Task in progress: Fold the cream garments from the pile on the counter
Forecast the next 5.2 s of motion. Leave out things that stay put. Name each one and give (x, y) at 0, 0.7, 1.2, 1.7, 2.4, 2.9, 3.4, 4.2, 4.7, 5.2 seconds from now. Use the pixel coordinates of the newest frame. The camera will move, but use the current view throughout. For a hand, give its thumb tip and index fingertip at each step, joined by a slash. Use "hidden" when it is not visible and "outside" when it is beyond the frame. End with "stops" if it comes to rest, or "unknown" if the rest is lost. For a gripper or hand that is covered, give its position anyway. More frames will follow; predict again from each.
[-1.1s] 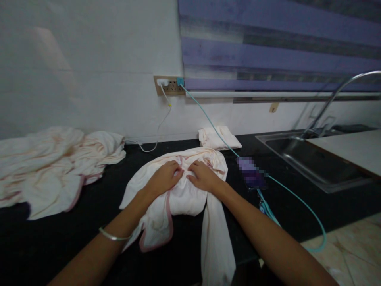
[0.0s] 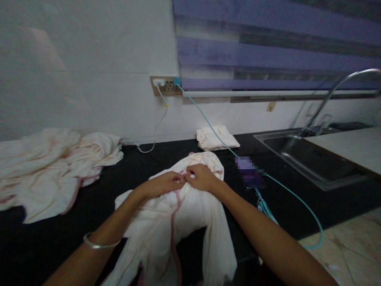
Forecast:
cream long-sleeved shirt with pink trim: (177, 208) (173, 200) (168, 202) (176, 199) (182, 187) (181, 200) (186, 203) (185, 216) (167, 199) (178, 207)
left hand: (185, 184)/(180, 188) (173, 169)/(169, 160) (170, 168)/(168, 159) (177, 172)/(179, 162) (188, 228)/(191, 201) (171, 166)/(177, 192) (189, 225)/(200, 236) (193, 191)/(199, 180) (172, 212)/(166, 204) (195, 242)/(192, 245)
right hand: (186, 176)/(189, 179) (185, 180)/(184, 165) (174, 217)/(167, 206) (183, 161)/(184, 177) (190, 178)/(187, 168) (189, 177)/(186, 173) (191, 173)/(190, 170) (200, 165)/(198, 160) (191, 175)/(190, 163) (200, 161)/(199, 158)

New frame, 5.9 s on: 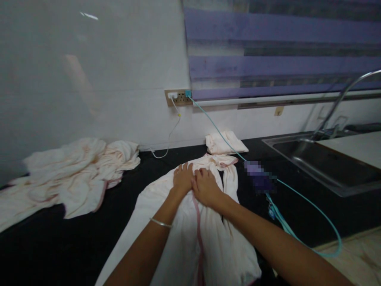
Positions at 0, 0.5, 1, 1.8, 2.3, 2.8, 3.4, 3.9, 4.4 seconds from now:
left hand: (195, 172)/(193, 165) (177, 159)/(173, 161) (149, 161)/(137, 156) (187, 176)/(180, 175) (173, 154)/(173, 157) unknown
right hand: (193, 183)/(193, 174) (196, 185)/(201, 175) (207, 172)/(206, 167) (201, 194)/(205, 175) (200, 192)/(208, 166) (203, 199)/(206, 168) (204, 175)/(212, 168) (203, 181)/(211, 166) (208, 172)/(203, 169)

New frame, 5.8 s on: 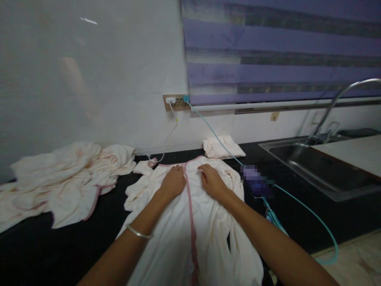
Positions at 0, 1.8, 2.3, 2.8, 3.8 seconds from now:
cream long-sleeved shirt with pink trim: (189, 221) (187, 224) (185, 214) (186, 215) (186, 218)
right hand: (204, 175)/(197, 170) (195, 185)/(201, 172) unknown

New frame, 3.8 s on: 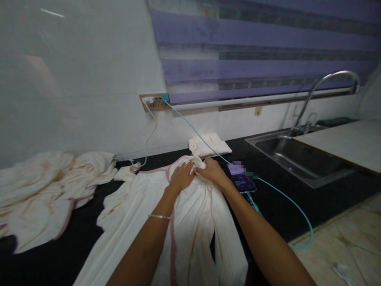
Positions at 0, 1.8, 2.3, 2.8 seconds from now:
right hand: (196, 170)/(202, 167) (244, 151)/(242, 146) (258, 138)/(257, 133) (275, 132)/(278, 130)

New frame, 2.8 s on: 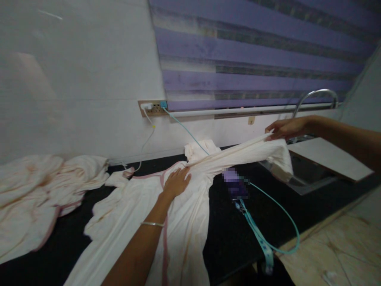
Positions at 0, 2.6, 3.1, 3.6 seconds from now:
left hand: (189, 176)/(188, 169) (190, 177)/(189, 170) (187, 180)/(189, 173) (178, 170)/(181, 165)
right hand: (266, 142)/(269, 140) (266, 144)/(271, 152) (183, 160)/(183, 167) (188, 165)/(189, 173)

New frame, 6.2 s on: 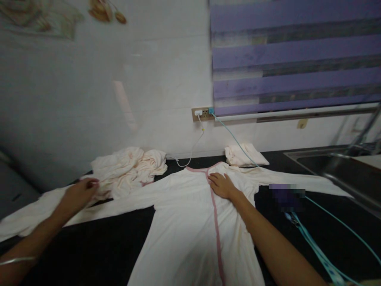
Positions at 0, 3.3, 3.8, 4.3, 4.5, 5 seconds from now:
cream long-sleeved shirt with pink trim: (208, 221) (213, 226) (212, 230) (212, 224) (211, 223) (209, 220)
right hand: (210, 182)/(207, 178) (208, 187)/(210, 177) (207, 187)/(209, 178) (219, 176)/(215, 170) (218, 178)/(213, 172) (216, 203)/(216, 189)

